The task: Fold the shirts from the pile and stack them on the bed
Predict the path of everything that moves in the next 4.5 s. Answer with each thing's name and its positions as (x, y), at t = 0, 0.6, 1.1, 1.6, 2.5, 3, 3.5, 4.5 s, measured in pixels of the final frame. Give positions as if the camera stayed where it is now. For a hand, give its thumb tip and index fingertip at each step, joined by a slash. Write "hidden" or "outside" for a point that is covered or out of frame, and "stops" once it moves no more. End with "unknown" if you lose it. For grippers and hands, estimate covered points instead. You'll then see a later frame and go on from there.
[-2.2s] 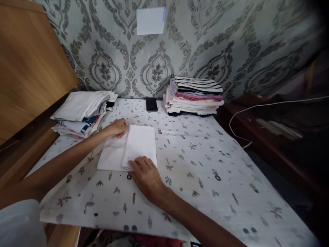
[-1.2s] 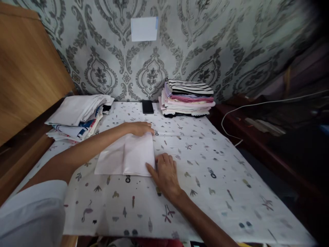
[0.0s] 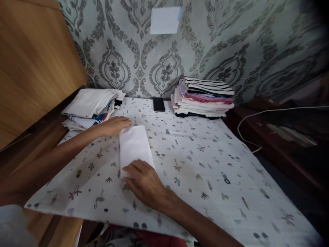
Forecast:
plain white folded shirt: (136, 149) (134, 153) (137, 154) (164, 147) (198, 79) (196, 82) (201, 83) (215, 81)
left hand: (126, 128)/(133, 129) (142, 122)/(143, 120) (132, 135)/(136, 133) (157, 136)/(156, 132) unknown
right hand: (126, 175)/(123, 170) (141, 169)/(140, 155) (152, 157)/(157, 157) (186, 149)/(180, 146) (212, 72)/(213, 67) (201, 78)/(203, 76) (222, 74)/(226, 74) (196, 79)/(193, 78)

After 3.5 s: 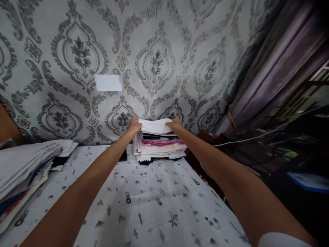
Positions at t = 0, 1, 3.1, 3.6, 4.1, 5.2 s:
plain white folded shirt: (155, 126) (164, 127) hidden hidden (161, 135) (161, 135)
white printed T-shirt with black sleeves: hidden hidden outside outside outside (100, 209)
left hand: (141, 126)/(139, 119) (81, 176)/(88, 173) outside unknown
right hand: (168, 120)/(171, 119) (147, 126)/(145, 125) (220, 152)/(209, 144) unknown

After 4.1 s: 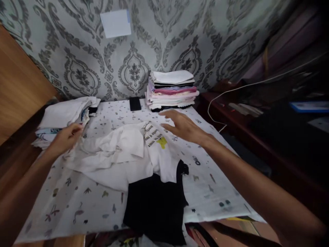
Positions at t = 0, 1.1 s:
white printed T-shirt with black sleeves: (138, 165) (130, 126)
left hand: (84, 131)/(83, 131) (95, 99)/(91, 100)
right hand: (161, 125)/(157, 115) (181, 104)/(181, 104)

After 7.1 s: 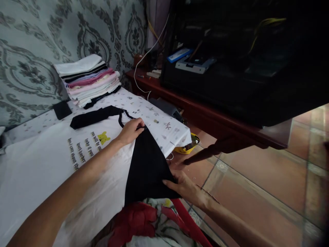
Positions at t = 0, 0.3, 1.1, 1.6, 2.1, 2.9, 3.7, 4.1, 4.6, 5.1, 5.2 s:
white printed T-shirt with black sleeves: (72, 168) (67, 169) (82, 169) (82, 169) (88, 163) (84, 162) (78, 157) (80, 158) (81, 162) (90, 161) (89, 159)
left hand: (143, 128)/(143, 127) (142, 140)/(144, 130) (111, 187)/(112, 163) (44, 187)/(47, 173) (34, 141)/(38, 134) (82, 126)/(82, 117) (70, 94)/(72, 95) (79, 104)/(81, 101) (84, 131)/(85, 124) (30, 141)/(33, 138) (21, 146)/(25, 144)
right hand: (160, 182)/(161, 183) (167, 188)/(164, 185) unknown

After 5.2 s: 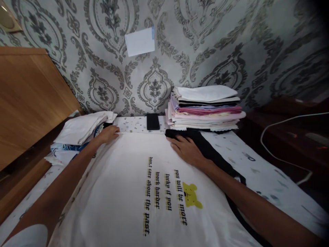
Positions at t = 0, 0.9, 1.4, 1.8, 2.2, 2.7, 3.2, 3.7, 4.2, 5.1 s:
white printed T-shirt with black sleeves: (148, 189) (148, 190) (148, 190) (148, 189) (148, 189) (148, 189) (147, 189) (147, 192) (147, 192) (146, 206)
left hand: (117, 134)/(119, 134) (116, 134)/(118, 131) (131, 140)/(134, 135) (113, 128)/(113, 131) (111, 131)/(112, 132) (129, 142)/(131, 136) (139, 149)/(139, 140) outside/(264, 220) (240, 222)/(233, 213) unknown
right hand: (172, 144)/(167, 138) (173, 144)/(168, 139) (152, 142)/(151, 138) (156, 141)/(155, 135) (155, 141)/(155, 135) (162, 155)/(160, 146) (218, 151)/(209, 147) (237, 169)/(228, 159) (249, 180)/(233, 167) outside/(235, 225)

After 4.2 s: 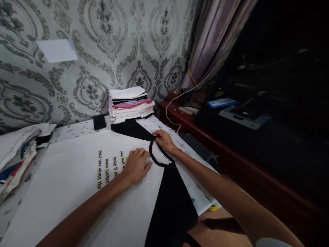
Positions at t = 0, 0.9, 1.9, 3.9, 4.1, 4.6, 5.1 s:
white printed T-shirt with black sleeves: (101, 178) (98, 186) (98, 186) (98, 186) (98, 186) (98, 186) (102, 178)
left hand: (150, 160)/(149, 158) (195, 225)/(183, 188) outside/(32, 228) (67, 189)/(68, 171) (61, 178)/(58, 167) (58, 164)/(56, 157) (62, 145)/(64, 140)
right hand: (158, 139)/(151, 135) (154, 170)/(146, 162) unknown

